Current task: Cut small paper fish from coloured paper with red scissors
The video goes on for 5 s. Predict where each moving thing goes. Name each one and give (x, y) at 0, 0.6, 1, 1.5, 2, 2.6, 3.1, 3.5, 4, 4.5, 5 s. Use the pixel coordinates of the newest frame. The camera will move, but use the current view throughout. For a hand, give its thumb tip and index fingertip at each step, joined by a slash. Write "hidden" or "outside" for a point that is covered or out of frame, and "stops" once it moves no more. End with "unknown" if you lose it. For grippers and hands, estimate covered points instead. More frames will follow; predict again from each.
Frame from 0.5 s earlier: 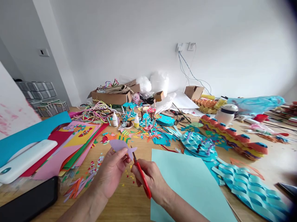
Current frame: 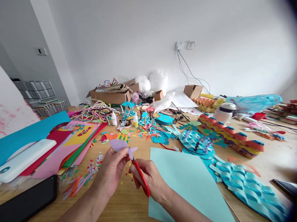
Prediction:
lilac paper fish with yellow and green stripes: (121, 146) (121, 146) (121, 147) (121, 147) (121, 147) (120, 148) (120, 148) (121, 149) (121, 150) (121, 150) (119, 152)
left hand: (128, 148)/(126, 147) (129, 148)/(126, 147) (129, 149)/(126, 150) (129, 149)/(126, 150) (128, 150)/(125, 151) (128, 150)/(126, 150) (127, 150)/(124, 150) (129, 153)/(127, 154) (130, 154)/(128, 155) (129, 154)/(128, 156) (125, 156)/(124, 156)

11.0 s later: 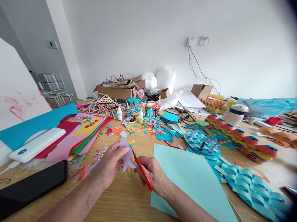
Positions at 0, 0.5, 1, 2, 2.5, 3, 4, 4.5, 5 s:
red-handled scissors: (141, 167) (140, 167) (141, 168) (140, 169) (140, 170) (139, 169) (153, 149) (152, 149) (151, 152)
lilac paper fish with yellow and green stripes: (126, 152) (126, 153) (125, 155) (125, 157) (123, 158) (123, 158) (136, 157) (137, 158) (135, 156)
left hand: (131, 148)/(129, 151) (131, 148)/(129, 151) (131, 150)/(129, 152) (131, 152)/(129, 155) (129, 153)/(126, 155) (129, 153)/(125, 155) (136, 156)/(134, 157) (135, 160)/(135, 161) (140, 158)/(140, 156)
right hand: (131, 161)/(138, 176) (131, 162)/(138, 175) (131, 164)/(139, 176) (130, 164)/(138, 177) (129, 166)/(141, 178) (128, 167)/(140, 178) (142, 153)/(146, 149) (140, 155)/(144, 149) (139, 156)/(144, 151)

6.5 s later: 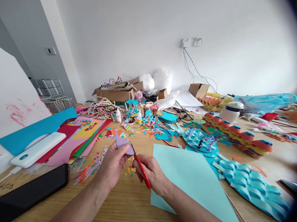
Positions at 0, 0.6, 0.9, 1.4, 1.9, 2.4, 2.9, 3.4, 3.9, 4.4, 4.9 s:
lilac paper fish with yellow and green stripes: (124, 146) (124, 146) (124, 146) (123, 146) (123, 147) (123, 148) (121, 149) (122, 150) stops
left hand: (132, 145)/(130, 144) (132, 145)/(131, 143) (132, 145)/(131, 143) (130, 146)/(128, 144) (129, 146)/(127, 146) (130, 147)/(128, 146) (128, 148)/(126, 148) (128, 148)/(126, 149) (129, 149)/(127, 150) (128, 148)/(126, 149) (127, 147)/(125, 149)

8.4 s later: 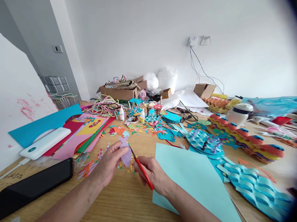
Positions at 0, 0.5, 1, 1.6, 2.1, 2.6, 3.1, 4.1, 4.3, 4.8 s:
red-handled scissors: (141, 166) (140, 166) (140, 166) (140, 166) (140, 166) (140, 166) (140, 167) (148, 154) (150, 151) (149, 151)
lilac paper fish with yellow and green stripes: (126, 153) (126, 153) (125, 154) (126, 155) (125, 156) (126, 156) (125, 158) (134, 156) (139, 161) (136, 156)
left hand: (131, 148)/(130, 149) (131, 148)/(129, 151) (129, 147)/(127, 152) (131, 148)/(127, 153) (130, 148)/(127, 154) (131, 148)/(129, 153) (130, 148)/(128, 153) (130, 156)/(138, 156) (131, 156)/(140, 154) (140, 156)/(138, 154)
right hand: (132, 162)/(138, 175) (132, 163)/(141, 174) (133, 163)/(141, 175) (133, 163)/(141, 175) (133, 165)/(141, 175) (132, 164)/(142, 174) (132, 164)/(142, 175) (143, 151)/(141, 155) (141, 154)/(142, 155) (140, 155)/(144, 152)

